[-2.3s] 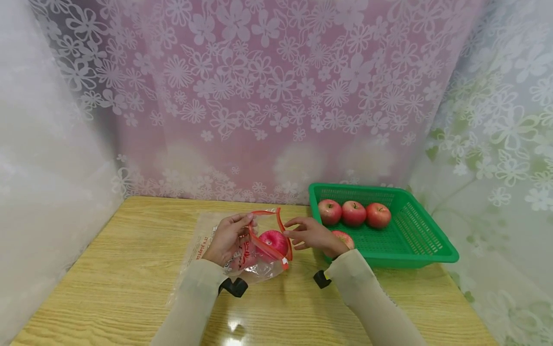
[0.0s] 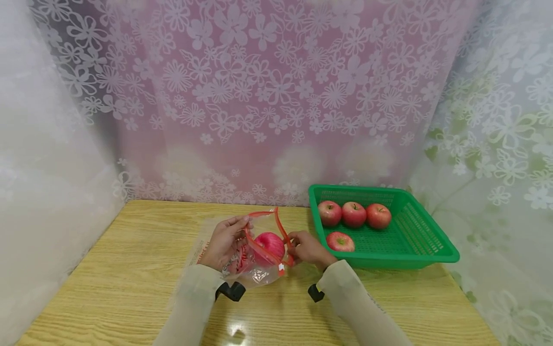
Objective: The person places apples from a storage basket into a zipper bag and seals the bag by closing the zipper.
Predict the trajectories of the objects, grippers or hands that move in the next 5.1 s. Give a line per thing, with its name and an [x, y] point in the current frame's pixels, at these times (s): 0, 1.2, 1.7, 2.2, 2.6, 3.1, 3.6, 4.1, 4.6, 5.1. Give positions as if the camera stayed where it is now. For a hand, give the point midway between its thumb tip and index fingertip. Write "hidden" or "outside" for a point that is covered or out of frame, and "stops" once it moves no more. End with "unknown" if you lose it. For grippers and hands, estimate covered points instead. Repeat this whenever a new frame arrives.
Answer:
clear zipper bag with red zip: [244, 254] [248, 237] [251, 243] [255, 245] stops
pinkish-red apple: [269, 248] [241, 250] [244, 258] stops
left hand: [255, 218] [235, 192] [244, 200] [251, 202] stops
right hand: [292, 248] [295, 208] [296, 216] [300, 220] [302, 219] [327, 213] [346, 220] [346, 232] [343, 238] [341, 239]

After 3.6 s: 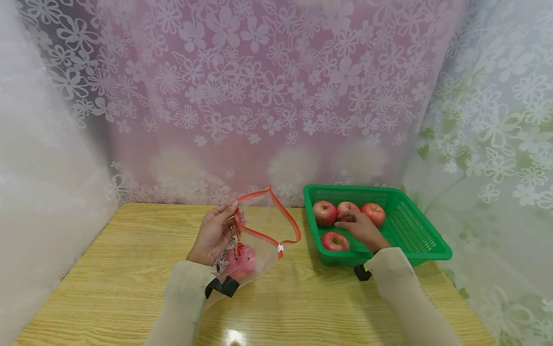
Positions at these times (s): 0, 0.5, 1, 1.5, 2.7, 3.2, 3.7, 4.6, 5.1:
red apple: [335, 242] [335, 242] [333, 241] [334, 242] [334, 241] [334, 239] [337, 233] [333, 220] [326, 216]
right hand: [340, 220] [340, 231] [337, 237] [336, 238] [336, 237] [338, 231] [344, 220] [342, 209] [334, 205]

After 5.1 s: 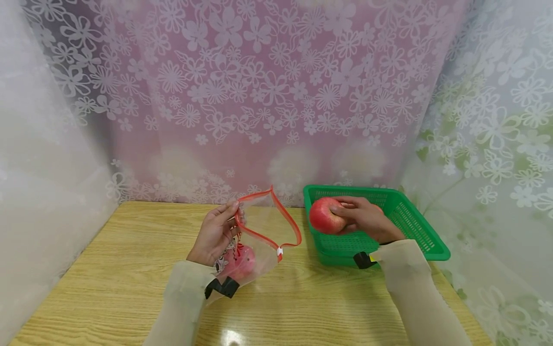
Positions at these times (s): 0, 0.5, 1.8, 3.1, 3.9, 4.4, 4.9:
pinkish-red apple: [240, 261] [241, 261] [240, 262] [235, 273] stops
red apple: [327, 215] [311, 217] [287, 224] [257, 259] stops
right hand: [334, 205] [317, 205] [290, 213] [312, 206] [324, 205] [335, 203] [344, 201]

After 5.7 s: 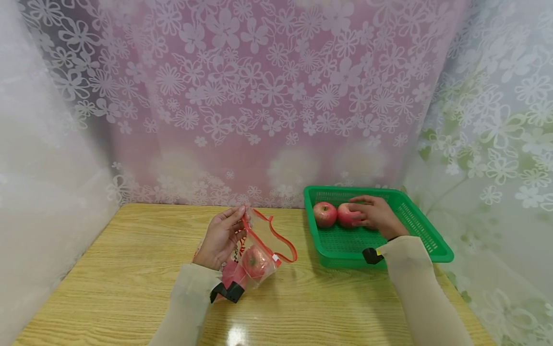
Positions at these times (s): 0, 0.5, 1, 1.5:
right hand: [355, 203] [363, 203] [368, 205] [371, 203]

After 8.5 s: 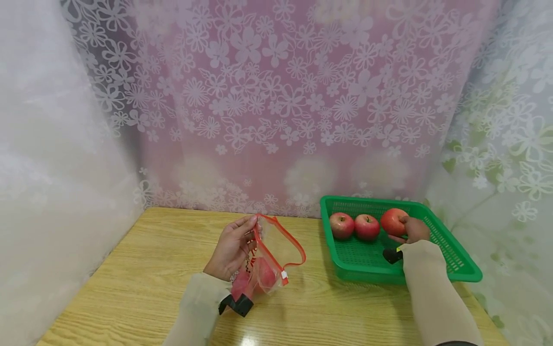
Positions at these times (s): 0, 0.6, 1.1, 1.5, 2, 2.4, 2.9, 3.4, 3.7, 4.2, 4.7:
red apple: hidden [393, 221] [392, 218] [388, 217] [384, 216] [379, 220] [374, 222] [366, 224] [359, 226] [348, 227] [336, 229]

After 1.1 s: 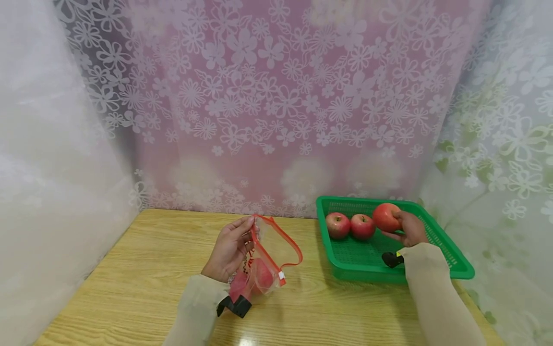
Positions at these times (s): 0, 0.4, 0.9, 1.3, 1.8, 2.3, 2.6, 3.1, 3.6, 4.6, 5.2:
red apple: [387, 217] [383, 216] [379, 216] [375, 219] [369, 221] [361, 223] [355, 225] [344, 226] [332, 228] [299, 237] [286, 242]
right hand: [400, 210] [397, 209] [393, 209] [389, 211] [383, 211] [375, 213] [369, 215] [355, 216] [342, 217] [308, 224] [294, 228]

